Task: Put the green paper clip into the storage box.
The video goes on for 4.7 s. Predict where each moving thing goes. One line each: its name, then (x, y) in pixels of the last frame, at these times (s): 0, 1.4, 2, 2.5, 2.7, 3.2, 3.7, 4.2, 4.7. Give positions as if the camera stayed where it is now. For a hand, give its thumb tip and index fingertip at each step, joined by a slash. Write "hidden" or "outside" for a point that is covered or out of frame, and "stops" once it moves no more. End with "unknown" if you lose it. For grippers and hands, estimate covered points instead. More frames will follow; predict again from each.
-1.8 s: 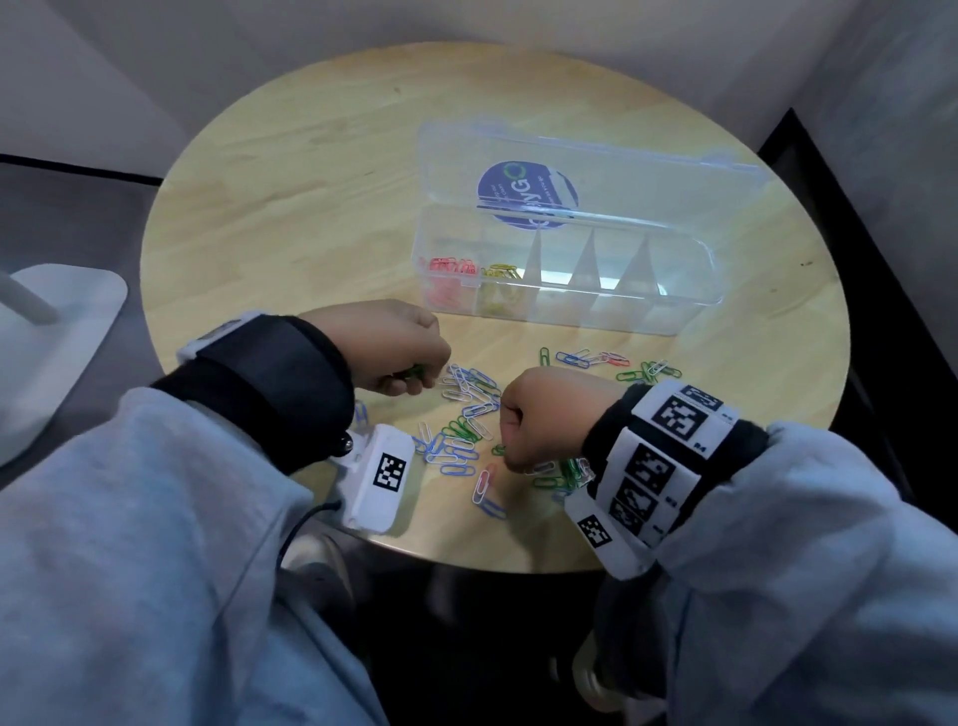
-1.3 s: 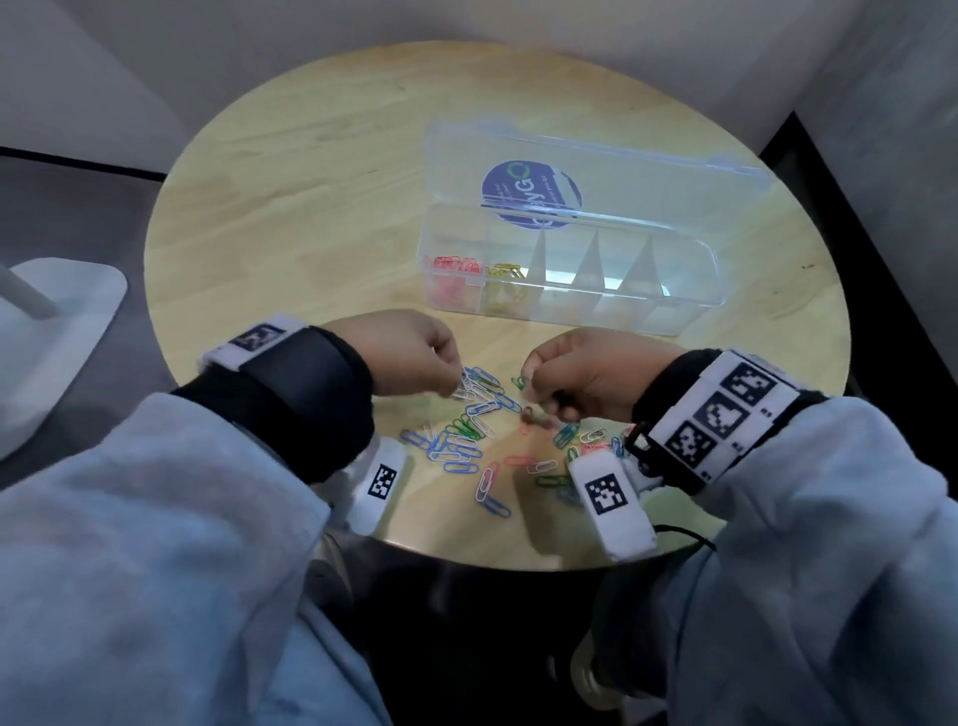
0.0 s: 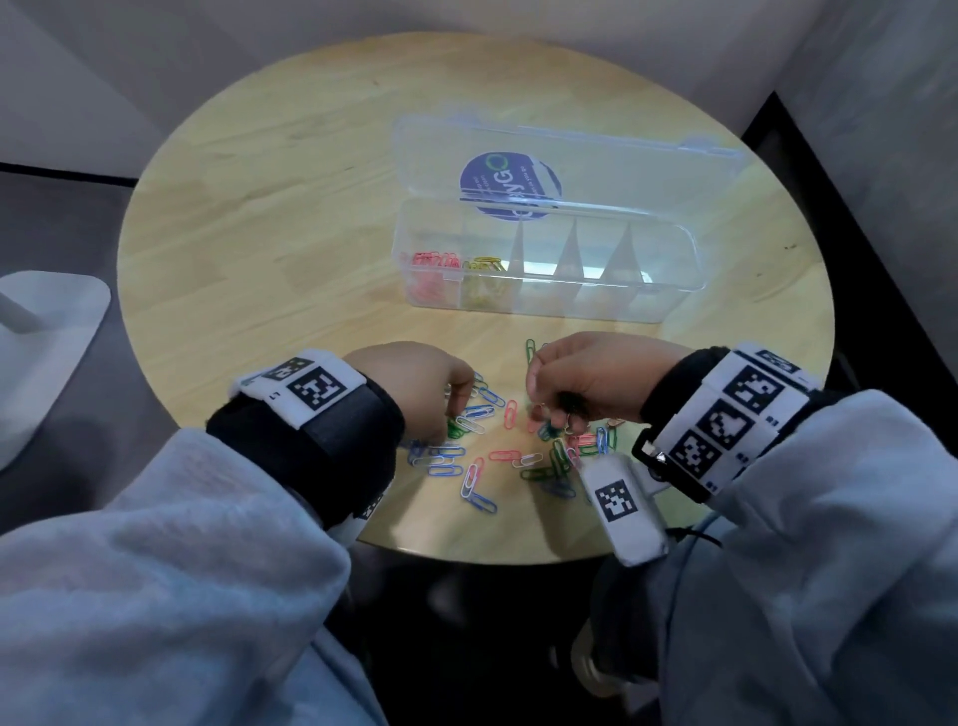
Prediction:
bunch of green paper clips: hidden hidden (406, 322) (411, 341) (413, 348) (417, 364) (426, 353) (435, 341) (444, 330)
bunch of green paper clips: (570, 403) hidden (577, 369) hidden hidden hidden (602, 372) (596, 366) (608, 341)
left hand: (435, 426)/(454, 411) (435, 371)/(405, 340) (409, 306)/(433, 311) (427, 413)/(424, 402) (422, 419)/(421, 410) (446, 357)/(443, 344) (461, 379)/(474, 372) (467, 388)/(472, 386) (481, 310)/(477, 298)
right hand: (538, 398)/(536, 401) (548, 387)/(557, 381) (555, 353)/(548, 361) (553, 432)/(544, 420) (546, 437)/(546, 423) (547, 419)/(552, 416) (557, 369)/(570, 366) (572, 352)/(581, 340) (611, 319)/(572, 308)

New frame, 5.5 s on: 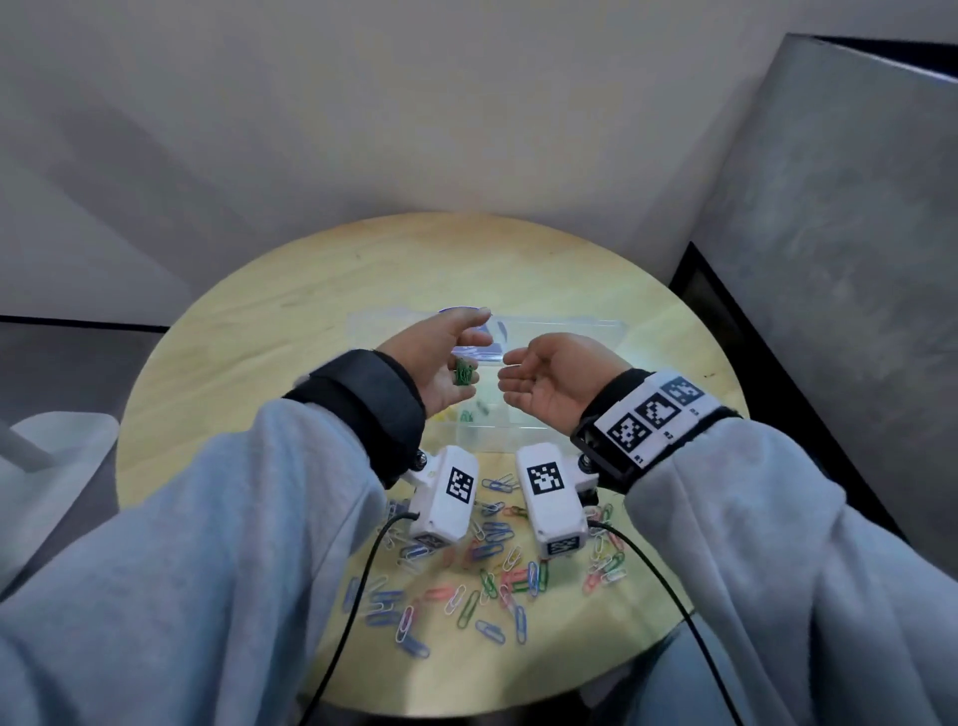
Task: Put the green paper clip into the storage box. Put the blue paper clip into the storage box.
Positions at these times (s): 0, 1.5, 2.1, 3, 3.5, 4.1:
bunch of green paper clips: (464, 371) (482, 426) stops
bunch of blue paper clips: hidden hidden hidden hidden (448, 522) (437, 502)
left hand: (496, 317)/(499, 346) (282, 553)/(288, 530) (299, 548)/(306, 550) (354, 514)/(349, 507) (362, 507)/(351, 507) (311, 488)/(293, 477)
right hand: (522, 373)/(509, 353) (432, 520)/(422, 490) (416, 507)/(420, 506) (416, 548)/(428, 543) (442, 518)/(441, 516) (444, 504)/(417, 498)

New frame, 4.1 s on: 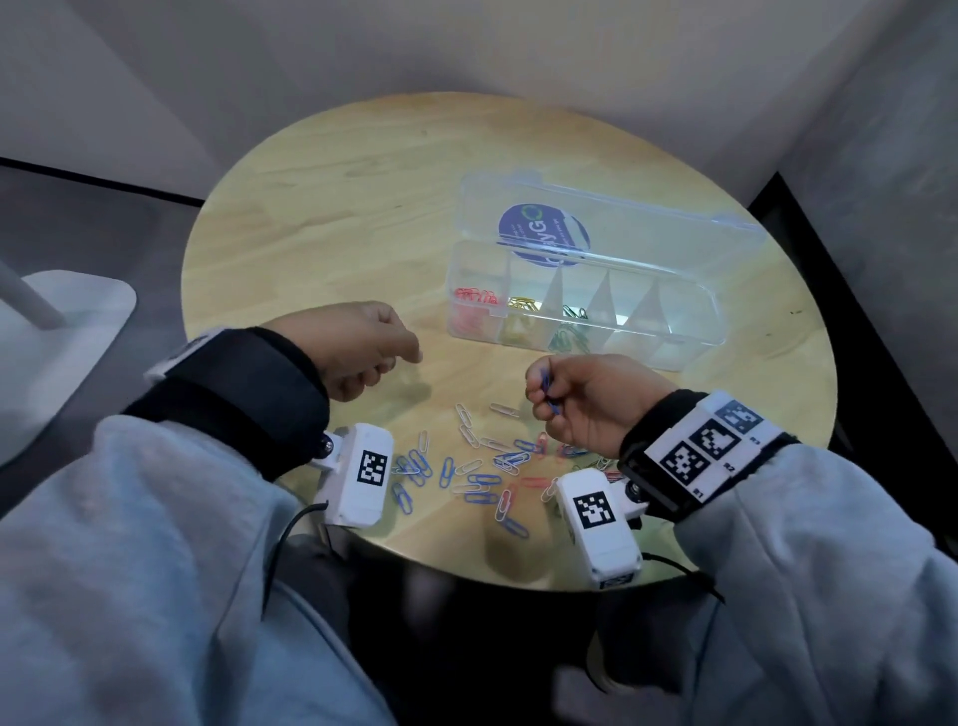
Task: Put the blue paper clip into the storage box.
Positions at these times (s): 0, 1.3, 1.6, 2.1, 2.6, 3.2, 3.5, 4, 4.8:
bunch of blue paper clips: hidden hidden hidden hidden hidden (367, 371) (390, 368) hidden hidden
bunch of blue paper clips: (549, 392) hidden hidden (537, 429) (506, 409) (535, 410) (549, 410) (572, 410) (569, 403)
left hand: (413, 362)/(402, 346) (437, 438)/(426, 430) (429, 379)/(424, 383) (407, 432)/(409, 418) (406, 495)/(414, 489) (400, 377)/(430, 355) (403, 348)/(416, 356) (420, 424)/(442, 420) (457, 411)/(443, 392)
right hand: (551, 396)/(535, 384) (498, 462)/(503, 460) (512, 436)/(523, 425) (516, 419)/(512, 417) (480, 454)/(476, 436) (468, 461)/(462, 453) (486, 432)/(495, 433) (556, 402)/(534, 395) (539, 441)/(545, 432)

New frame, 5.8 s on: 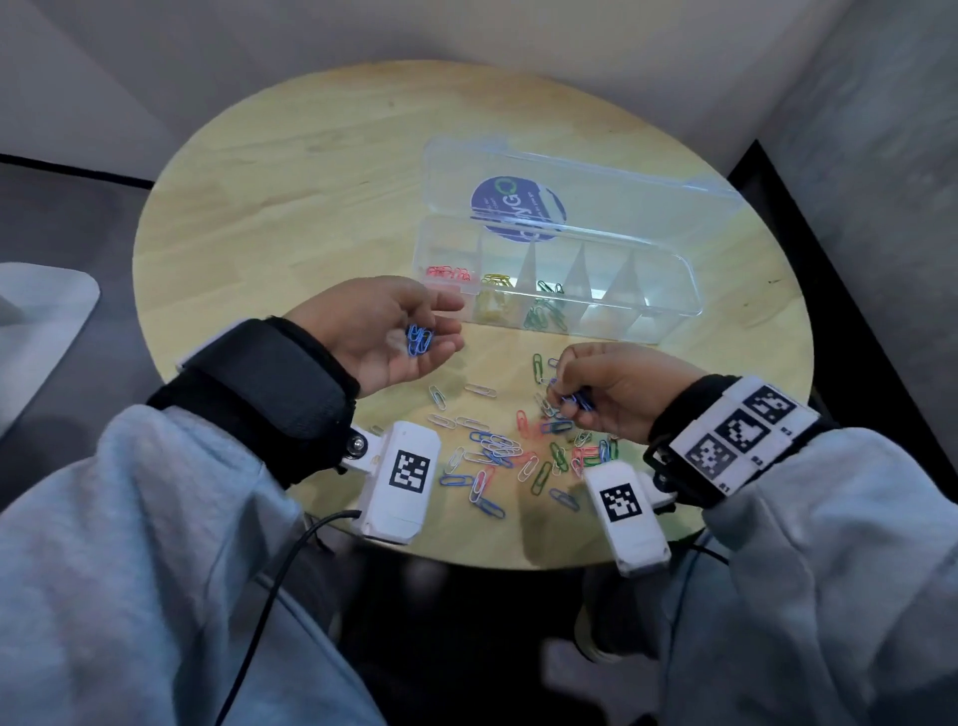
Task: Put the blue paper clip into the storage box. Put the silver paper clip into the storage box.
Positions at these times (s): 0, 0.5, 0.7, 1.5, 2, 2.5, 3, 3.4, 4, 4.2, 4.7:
bunch of blue paper clips: (418, 340) (484, 312) (548, 277) hidden hidden hidden hidden hidden hidden hidden hidden
bunch of blue paper clips: (581, 400) (647, 299) (639, 282) (598, 307) stops
left hand: (427, 325)/(464, 307) (467, 334)/(526, 288) (539, 282)/(589, 244) (586, 230)/(632, 212) (376, 399)/(390, 385) (384, 438)/(390, 423) (410, 422)/(414, 415) (444, 427)/(452, 387) (449, 419)/(448, 411) (447, 387)/(451, 375) (450, 386)/(456, 385)
right hand: (558, 390)/(567, 378) (693, 274)/(641, 269) (689, 251)/(660, 250) (638, 281)/(645, 285) (524, 399)/(517, 380) (503, 452)/(504, 429) (521, 447)/(511, 445) (523, 448)/(518, 448) (525, 437)/(520, 441) (512, 445)/(515, 441) (517, 444)/(485, 438)

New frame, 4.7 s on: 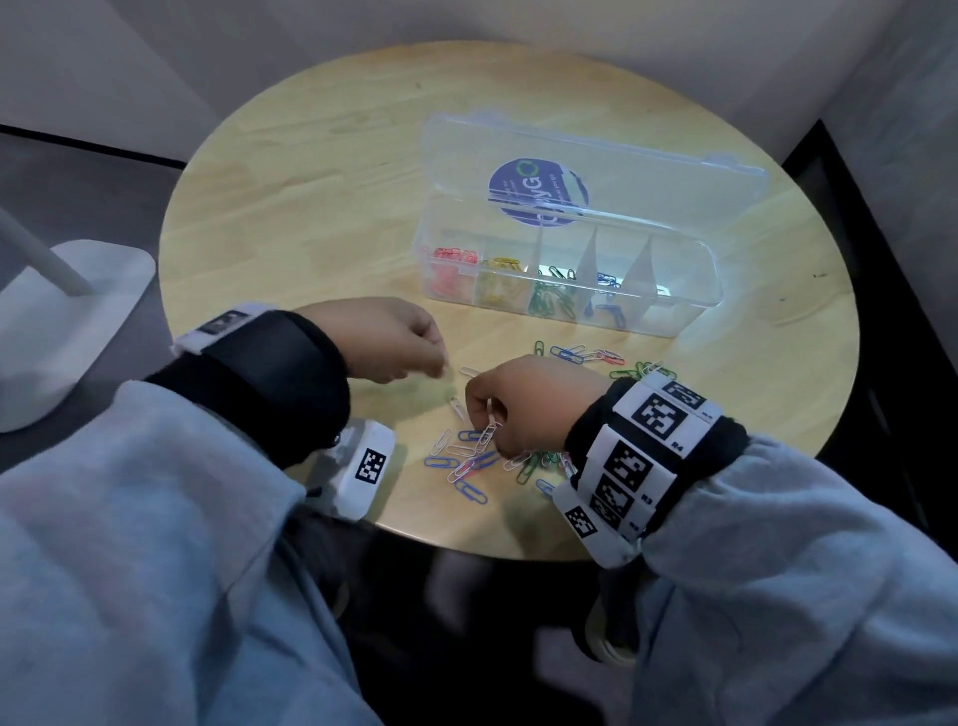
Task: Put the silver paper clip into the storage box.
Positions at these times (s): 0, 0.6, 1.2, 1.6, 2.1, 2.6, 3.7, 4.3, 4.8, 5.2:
bunch of silver paper clips: (489, 424) (526, 404) (549, 357) (564, 379) hidden hidden (558, 392) hidden hidden hidden
pink paper clip: hidden (462, 470) (462, 470) (462, 470) (462, 470) (462, 470) (462, 470) (471, 470) (478, 471) (496, 404)
left hand: (440, 367)/(444, 366) (456, 408)/(450, 403) (428, 332)/(443, 323) (462, 389)/(446, 380) (464, 442)/(438, 421) (445, 426)/(434, 422) (479, 331)/(482, 316) (457, 389)/(468, 378) (441, 392)/(436, 388) (456, 353)/(446, 337)
right hand: (506, 431)/(475, 422) (510, 395)/(515, 391) (523, 340)/(510, 335) (538, 373)/(533, 366) (510, 466)/(506, 450) (515, 464)/(508, 459) (518, 375)/(526, 374) (461, 463)/(449, 436) (476, 468)/(484, 462) (498, 419)/(510, 408)

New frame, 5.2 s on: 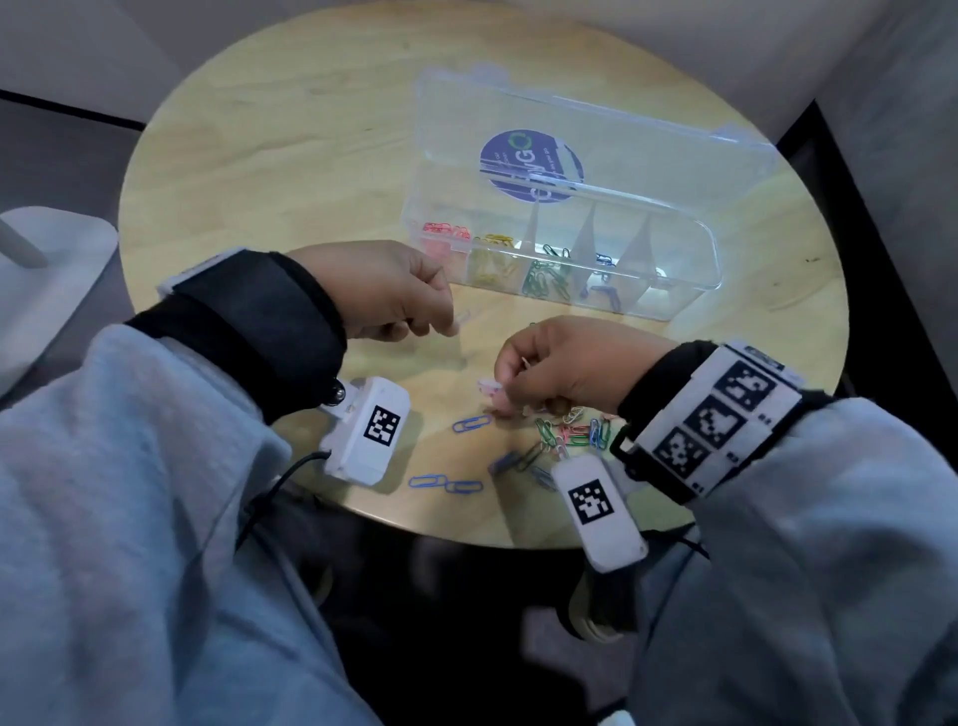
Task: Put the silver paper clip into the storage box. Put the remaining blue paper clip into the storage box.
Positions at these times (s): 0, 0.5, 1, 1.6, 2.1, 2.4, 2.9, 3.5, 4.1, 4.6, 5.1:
bunch of silver paper clips: hidden (405, 308) (408, 303) (421, 291) (445, 288) (561, 238) (677, 211) hidden hidden hidden hidden
bunch of silver paper clips: hidden (555, 371) (553, 362) (553, 350) (607, 309) (714, 263) (711, 243) (697, 266) (682, 291) stops
blue paper clip: (428, 481) (428, 481) (428, 481) (428, 481) (428, 481) (428, 481) (428, 481) (428, 481) hidden hidden (465, 398)
blue paper clip: (504, 463) (504, 463) (504, 463) (504, 463) (504, 463) (504, 463) (504, 463) (504, 463) (504, 463) (512, 458) (593, 447)
pink paper clip: (491, 389) (509, 344) (524, 336) (503, 381) (503, 381) hidden hidden hidden hidden hidden hidden
left hand: (448, 334)/(438, 317) (441, 313)/(462, 299) (434, 303)/(448, 293) (422, 285)/(444, 286) (436, 279)/(488, 258) (527, 257)/(593, 219) (691, 195)/(721, 188) (567, 314)/(575, 304) (451, 491)/(425, 457) (442, 484)/(434, 473) (479, 390)/(493, 381)
right hand: (492, 405)/(506, 393) (510, 356)/(500, 353) (518, 341)/(522, 338) (526, 321)/(535, 332) (615, 304)/(586, 276) (720, 296)/(693, 242) (729, 246)/(709, 217) (637, 306)/(636, 308) (524, 461)/(505, 442) (529, 446)/(530, 454) (610, 418)/(596, 440)

